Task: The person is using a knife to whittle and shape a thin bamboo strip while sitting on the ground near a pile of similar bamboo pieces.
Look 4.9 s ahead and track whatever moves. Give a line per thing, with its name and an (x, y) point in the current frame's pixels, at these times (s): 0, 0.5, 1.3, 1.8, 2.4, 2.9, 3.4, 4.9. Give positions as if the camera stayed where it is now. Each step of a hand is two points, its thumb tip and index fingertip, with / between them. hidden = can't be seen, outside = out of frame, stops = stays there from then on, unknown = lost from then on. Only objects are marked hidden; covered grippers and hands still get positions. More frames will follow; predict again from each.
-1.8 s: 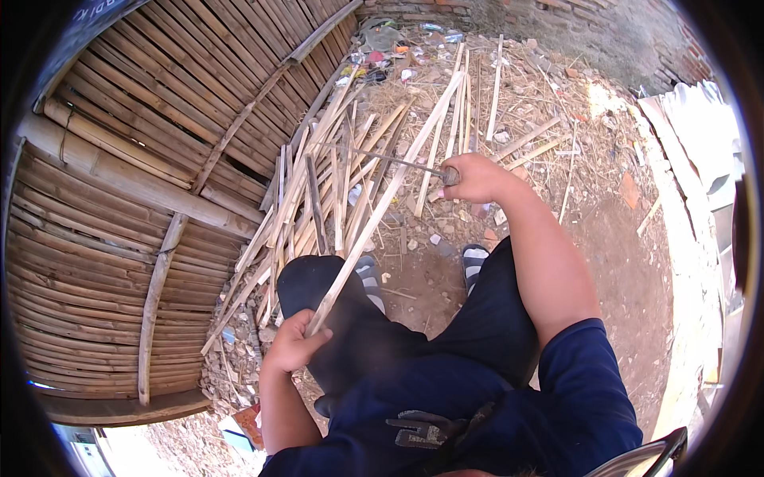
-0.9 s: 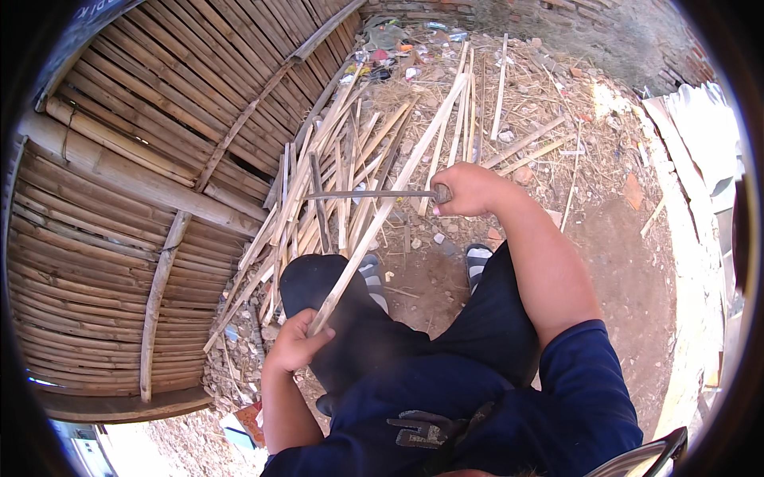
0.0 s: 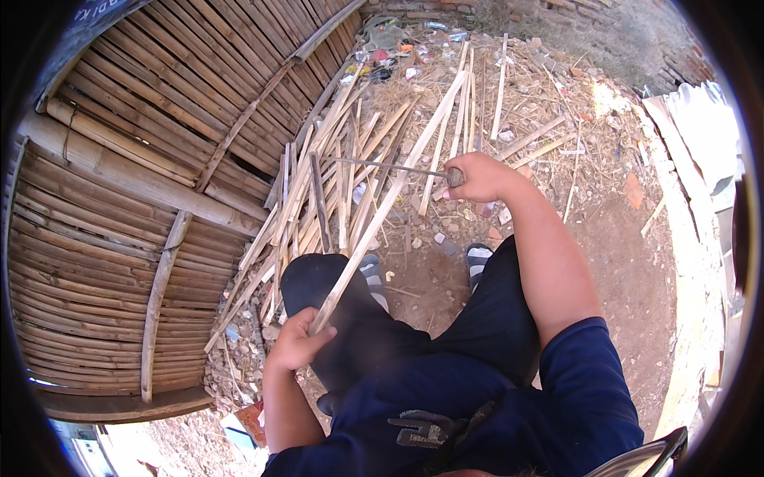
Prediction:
long knife with wooden handle: (396, 167) (380, 193) (381, 191) (393, 168) (400, 153) (397, 164) (395, 162) (393, 174)
right hand: (448, 197)/(449, 177) (440, 215)/(438, 190) (441, 214)/(440, 189) (444, 200)/(445, 179) (448, 193)/(449, 171) (446, 197)/(448, 176) (447, 196)/(449, 177) (446, 203)/(446, 180)

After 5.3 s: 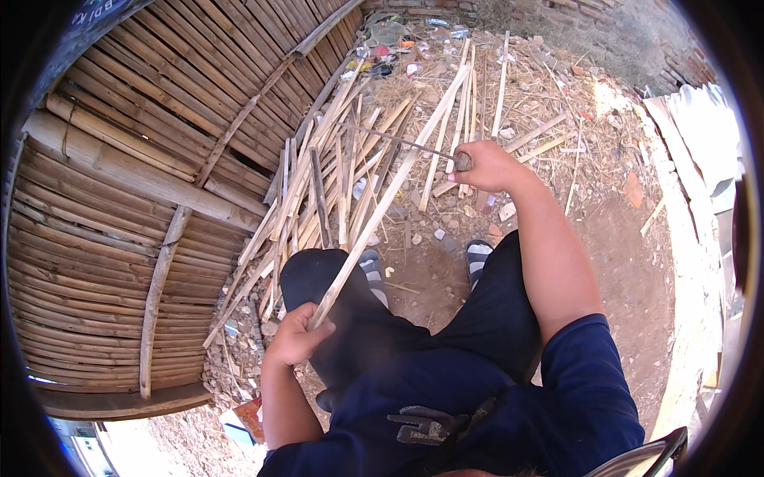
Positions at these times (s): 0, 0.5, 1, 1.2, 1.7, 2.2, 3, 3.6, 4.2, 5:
long knife with wooden handle: (414, 145) (383, 187) (397, 166) (382, 182) (394, 164) (392, 173) (381, 182) (396, 164) (416, 141) (416, 148)
right hand: (452, 185)/(454, 163) (441, 207)/(441, 183) (445, 198)/(446, 175) (441, 206)/(442, 186) (446, 199)/(446, 175) (445, 203)/(446, 181) (441, 210)/(438, 185) (450, 197)/(451, 175) (458, 180)/(463, 160) (451, 187)/(455, 164)

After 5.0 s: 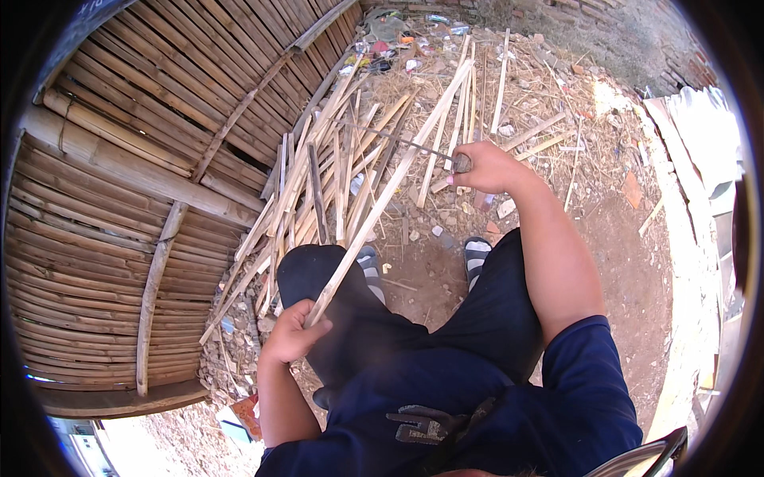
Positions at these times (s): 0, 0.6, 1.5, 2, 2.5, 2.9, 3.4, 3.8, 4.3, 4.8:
long knife with wooden handle: (414, 144) (410, 144) (404, 147) (394, 155) (395, 159) (412, 134) (382, 185) (384, 171) (405, 148) (390, 163)
right hand: (449, 183)/(454, 160) (451, 183)/(456, 162) (452, 188)/(454, 166) (446, 192)/(448, 168) (444, 197)/(444, 173) (454, 180)/(458, 158) (442, 205)/(440, 180) (442, 202)/(442, 178) (450, 185)/(454, 163) (444, 193)/(446, 172)

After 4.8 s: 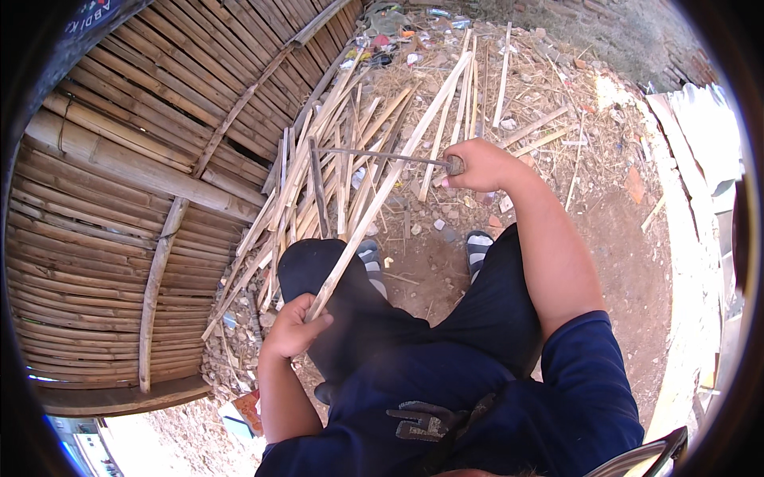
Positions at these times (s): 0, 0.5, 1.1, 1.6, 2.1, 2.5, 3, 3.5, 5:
long knife with wooden handle: (392, 156) (376, 182) (391, 155) (419, 127) (379, 180) (413, 135) (412, 146) (372, 199) (370, 200)
right hand: (446, 186)/(448, 165) (439, 200)/(438, 177) (446, 191)/(446, 165) (461, 173)/(464, 150) (443, 198)/(441, 174) (454, 176)/(457, 151) (455, 184)/(460, 167) (436, 215)/(432, 186) (433, 210)/(430, 184)

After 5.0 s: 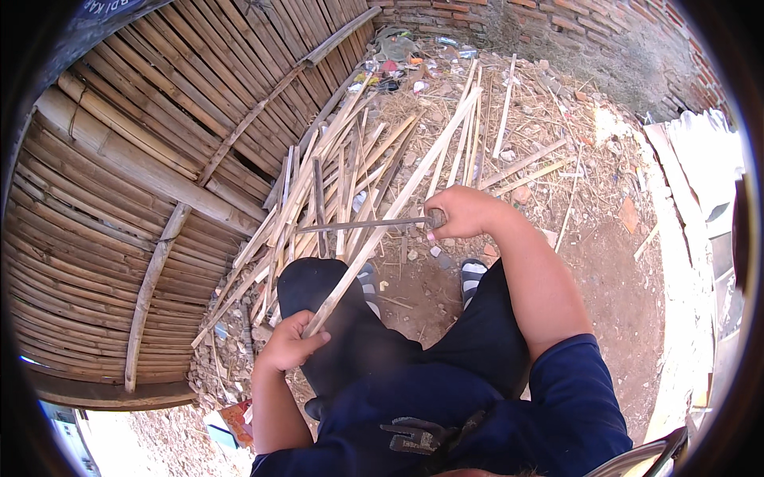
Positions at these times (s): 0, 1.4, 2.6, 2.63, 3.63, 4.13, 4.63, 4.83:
long knife with wooden handle: (372, 223) (373, 222) (406, 177) (407, 189) (390, 199) (388, 198) (443, 142) (413, 173)
right hand: (433, 236)/(431, 211) (436, 238)/(434, 211) (447, 217)/(451, 192) (444, 222)/(447, 197) (445, 227)/(443, 200) (442, 228)/(443, 202) (469, 191)/(478, 168) (452, 214)/(455, 189)

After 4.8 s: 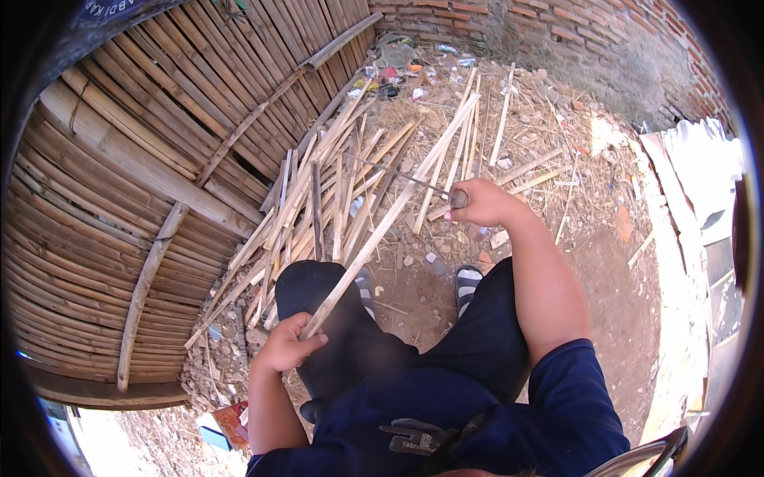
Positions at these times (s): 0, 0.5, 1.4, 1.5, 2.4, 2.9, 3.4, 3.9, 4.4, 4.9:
long knife with wooden handle: (412, 179) (423, 162) (426, 161) (418, 161) (406, 181) (403, 188) (374, 221) (373, 221) (423, 159) (452, 146)
right hand: (449, 220)/(453, 196) (457, 208)/(463, 184) (459, 206)/(466, 183) (455, 210)/(461, 186) (448, 223)/(451, 200) (450, 225)/(451, 205) (436, 238)/(435, 213) (434, 242)/(432, 218) (454, 204)/(461, 185) (459, 187)/(471, 175)

